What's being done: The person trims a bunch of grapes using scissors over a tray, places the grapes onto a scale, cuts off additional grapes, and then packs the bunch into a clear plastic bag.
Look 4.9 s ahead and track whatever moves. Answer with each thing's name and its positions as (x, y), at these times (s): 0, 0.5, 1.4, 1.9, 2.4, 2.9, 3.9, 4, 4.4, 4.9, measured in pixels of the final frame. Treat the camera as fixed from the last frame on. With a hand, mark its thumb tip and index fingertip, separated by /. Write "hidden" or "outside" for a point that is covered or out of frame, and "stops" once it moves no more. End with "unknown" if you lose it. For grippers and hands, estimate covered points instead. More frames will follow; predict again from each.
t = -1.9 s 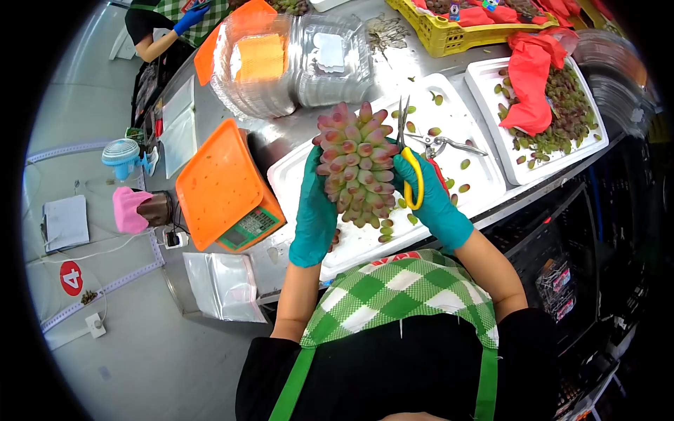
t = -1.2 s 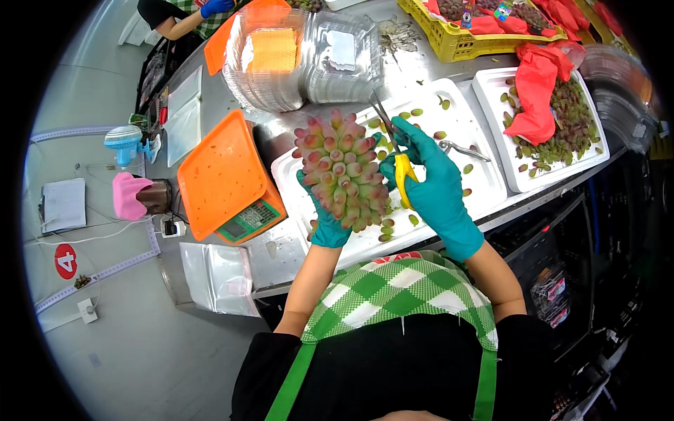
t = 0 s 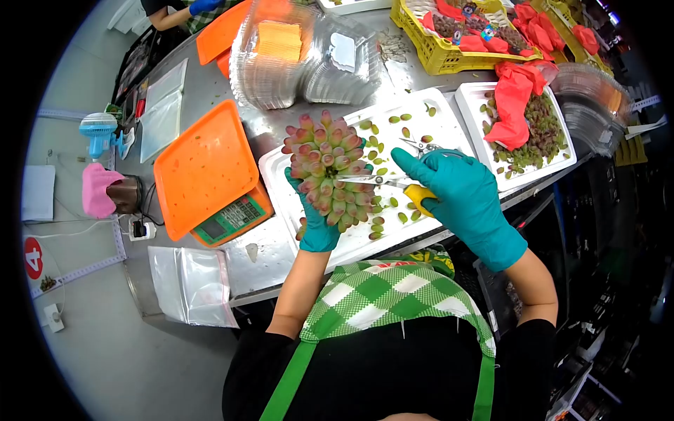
large bunch of red-green grapes: (330, 168) (339, 173) (346, 173) (351, 163) (380, 138) (342, 152) (349, 152) (349, 162) (340, 167) (355, 170)
yellow-handled scissors: (405, 186) (406, 193) (411, 195) (409, 167) (426, 143) (408, 159) (377, 186) (406, 191) (430, 193) (405, 189)
left hand: (296, 165)/(329, 141) (301, 176)/(336, 147) (326, 170)/(342, 145) (307, 166)/(342, 136) (347, 141)/(364, 123) (295, 153)/(339, 120) (323, 163)/(340, 131) (313, 167)/(336, 134) (296, 164)/(336, 134) (314, 162)/(352, 137)
right hand: (426, 190)/(400, 151) (425, 202)/(422, 177) (438, 191)/(445, 181) (393, 190)/(402, 136) (411, 162)/(412, 123) (397, 182)/(407, 132) (381, 191)/(381, 149) (396, 195)/(402, 143) (452, 197)/(425, 163) (448, 186)/(418, 158)

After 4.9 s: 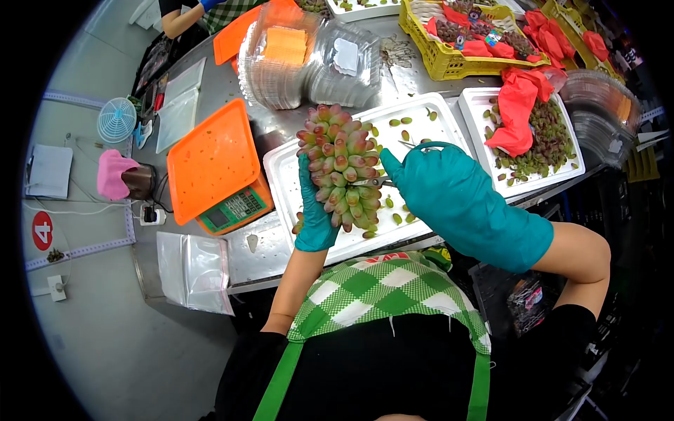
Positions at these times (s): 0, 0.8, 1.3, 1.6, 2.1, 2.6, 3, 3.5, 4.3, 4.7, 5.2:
yellow-handled scissors: (379, 182) (384, 180) (383, 182) (387, 179) (384, 197) (387, 185) (390, 181) (375, 189) (378, 197) stops
right hand: (424, 181)/(392, 152) (419, 182)/(392, 152) (411, 186)/(382, 152) (417, 184)/(390, 150) (384, 211)/(373, 168) (385, 189)/(379, 159) (423, 169)/(394, 149) (417, 176)/(383, 153) (421, 188)/(396, 170) (420, 187)/(403, 176) (428, 184)/(414, 170)

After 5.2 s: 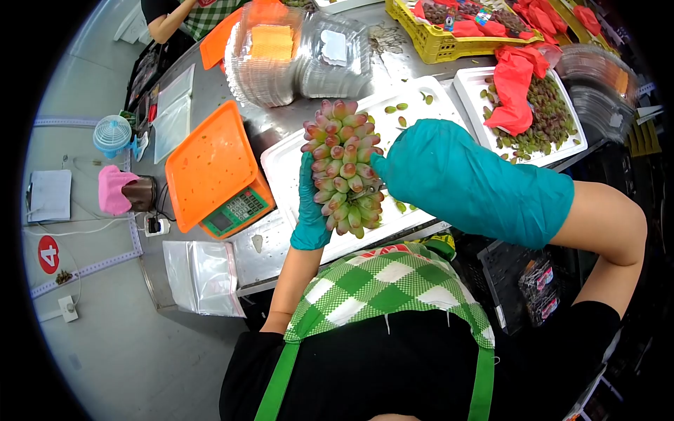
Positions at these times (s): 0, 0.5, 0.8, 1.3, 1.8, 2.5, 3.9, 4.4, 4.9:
yellow-handled scissors: (375, 188) (392, 188) (393, 185) (386, 182) (386, 184) (375, 186) (389, 179) (387, 183) (393, 148)
right hand: (426, 170)/(409, 157) (427, 176)/(411, 160) (426, 176)/(416, 161) (427, 182)/(416, 168) (422, 176)/(415, 162) (422, 194)/(424, 187) (424, 179)/(410, 155) (432, 184)/(424, 168) (375, 167)/(379, 132)

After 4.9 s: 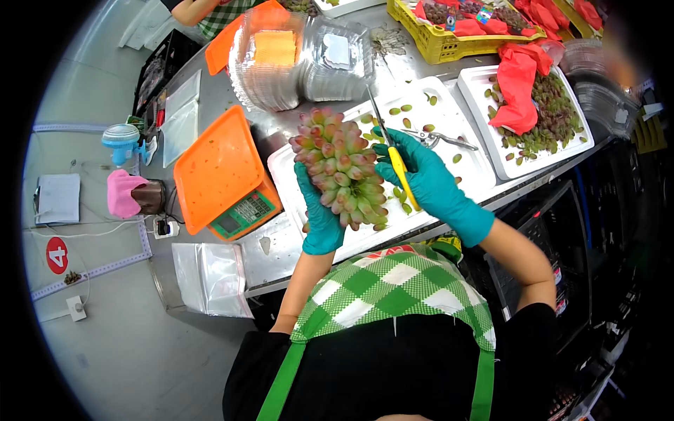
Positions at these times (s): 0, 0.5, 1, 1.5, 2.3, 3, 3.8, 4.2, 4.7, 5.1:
large bunch of red-green grapes: (340, 168) (342, 173) (344, 175) (349, 180) (355, 180) (362, 181) (365, 181) (373, 175) (375, 178) (375, 181)
yellow-handled scissors: (393, 151) (398, 156) (345, 162) (393, 156) (372, 157) (387, 161) (384, 167) (379, 156) (399, 160) (399, 163)
left hand: (295, 165)/(324, 137) (290, 172)/(333, 139) (316, 181)/(340, 162) (304, 170)/(350, 153) (316, 170)/(347, 157) (318, 169)/(358, 155) (319, 170)/(369, 155) (323, 160)/(376, 144) (331, 162)/(367, 155) (330, 164)/(365, 157)
right hand: (375, 170)/(379, 134) (382, 176)/(388, 132) (358, 182)/(349, 132) (416, 160)/(383, 120) (403, 153)/(385, 131) (418, 159)/(402, 135) (417, 167)/(395, 139) (411, 155)/(394, 127) (434, 147)/(408, 124) (437, 152)/(410, 125)

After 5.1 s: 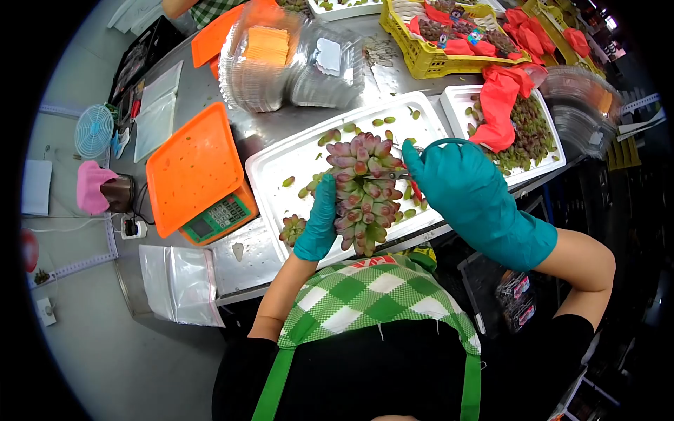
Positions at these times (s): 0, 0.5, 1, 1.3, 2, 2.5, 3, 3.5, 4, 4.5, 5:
large bunch of red-green grapes: (364, 192) (363, 190) (336, 180) (345, 180) (349, 181) (364, 173) (332, 183) (341, 192) (335, 187) (332, 188) (337, 195)
yellow-handled scissors: (400, 176) (406, 178) (431, 185) (401, 177) (392, 167) (406, 170) (389, 160) (371, 155) (393, 149) (404, 191) (422, 184)
left hand: (322, 171)/(354, 167) (319, 169)/(359, 162) (298, 166)/(335, 148) (316, 168)/(345, 155) (323, 178)/(338, 163) (326, 163)/(333, 140) (293, 166)/(330, 144) (314, 174)/(345, 159) (307, 168)/(334, 144) (288, 171)/(334, 154) (291, 179)/(339, 160)
right hand: (437, 168)/(415, 140) (444, 173)/(417, 145) (438, 193)/(437, 165) (383, 197)/(395, 151) (375, 182)/(387, 148) (399, 166)/(382, 153) (381, 182)/(377, 147) (374, 168)/(371, 122) (392, 166)/(392, 118) (423, 199)/(406, 171) (445, 199)/(427, 164)

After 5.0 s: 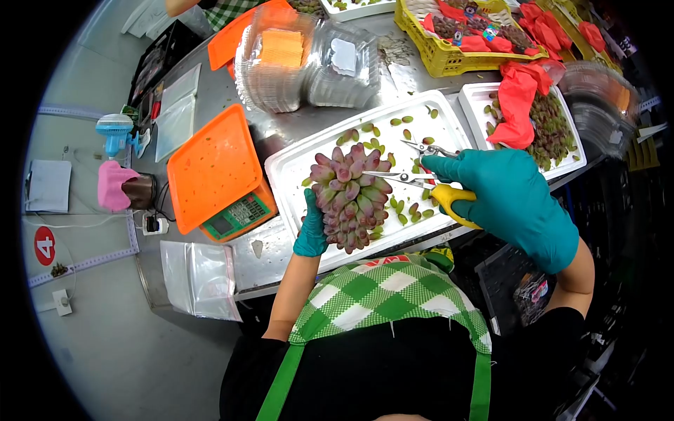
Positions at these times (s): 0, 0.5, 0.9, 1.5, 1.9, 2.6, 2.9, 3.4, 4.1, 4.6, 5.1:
yellow-handled scissors: (432, 186) (426, 190) (409, 185) (406, 182) (408, 183) (412, 184) (410, 187) (414, 188) (395, 203) (407, 211) (400, 210)
right hand: (455, 201)/(436, 166) (445, 194)/(458, 179) (426, 198)/(444, 186) (421, 191)/(436, 179) (429, 196)/(423, 174) (433, 197)/(436, 178) (424, 202)/(432, 187) (429, 207)/(430, 184) (396, 225)/(405, 201) (419, 230)/(431, 211) (413, 229)/(419, 200)

